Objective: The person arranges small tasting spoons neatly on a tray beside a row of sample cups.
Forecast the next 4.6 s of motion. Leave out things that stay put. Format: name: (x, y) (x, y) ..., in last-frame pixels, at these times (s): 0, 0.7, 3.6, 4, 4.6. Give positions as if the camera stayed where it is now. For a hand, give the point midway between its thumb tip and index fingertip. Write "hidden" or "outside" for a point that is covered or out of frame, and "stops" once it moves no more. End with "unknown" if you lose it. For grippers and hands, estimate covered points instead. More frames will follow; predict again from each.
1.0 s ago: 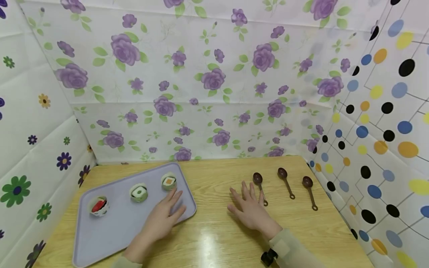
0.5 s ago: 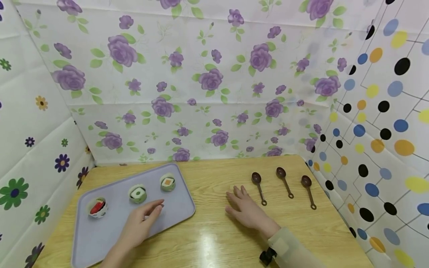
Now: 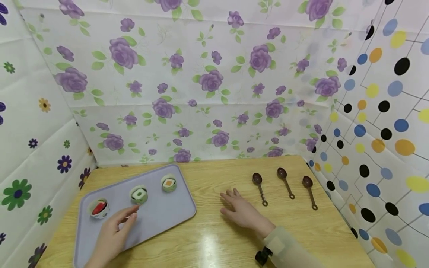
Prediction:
lavender tray with sample cups: (134, 212) (134, 212) (136, 213) (145, 211) (159, 204)
left hand: (139, 207) (100, 215) unknown
right hand: (219, 199) (208, 198) (192, 200) (198, 200) (210, 200)

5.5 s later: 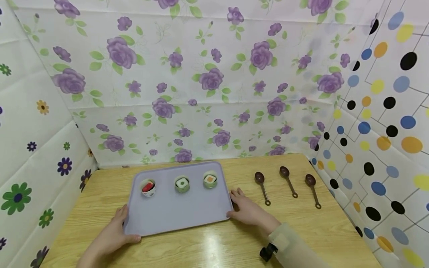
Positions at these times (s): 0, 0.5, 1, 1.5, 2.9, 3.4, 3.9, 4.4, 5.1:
lavender tray with sample cups: (180, 198) (188, 194) stops
left hand: (135, 217) (144, 211) stops
right hand: (225, 200) (231, 199) (234, 198) (244, 187) (260, 189) stops

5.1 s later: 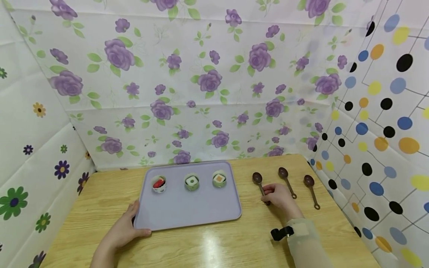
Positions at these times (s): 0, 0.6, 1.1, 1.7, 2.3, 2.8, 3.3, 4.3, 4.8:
brown tasting spoon: (261, 188) (261, 187) (261, 187) (264, 186) (262, 185) (256, 184) (246, 184) (229, 185) (219, 187)
right hand: (259, 192) (259, 192) (260, 192) (261, 190) (258, 189) (253, 189) (243, 189) (225, 191) (216, 193)

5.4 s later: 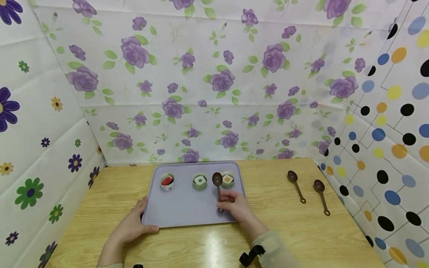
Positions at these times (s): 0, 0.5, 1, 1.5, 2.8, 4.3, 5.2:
brown tasting spoon: (219, 191) (203, 192) (188, 190) (182, 184) stops
right hand: (216, 197) (200, 198) (186, 197) (180, 191) stops

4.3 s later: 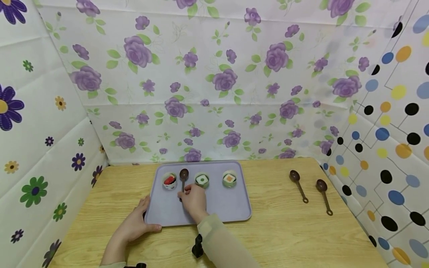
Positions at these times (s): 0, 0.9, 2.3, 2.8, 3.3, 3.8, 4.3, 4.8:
right hand: (180, 190) (181, 188) (184, 189) (197, 185) (208, 183) (228, 186) (254, 181) (288, 173)

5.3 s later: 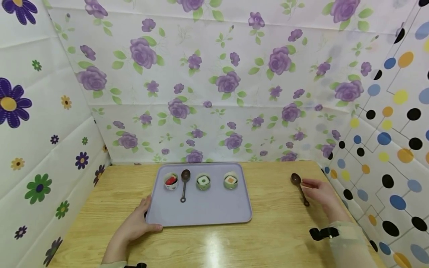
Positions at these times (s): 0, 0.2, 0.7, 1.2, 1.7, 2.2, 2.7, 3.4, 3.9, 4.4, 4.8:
right hand: (298, 182) (298, 184) (299, 189) (297, 191) (297, 193) (297, 193) (297, 193) (296, 193) (298, 191) (297, 191) (294, 192)

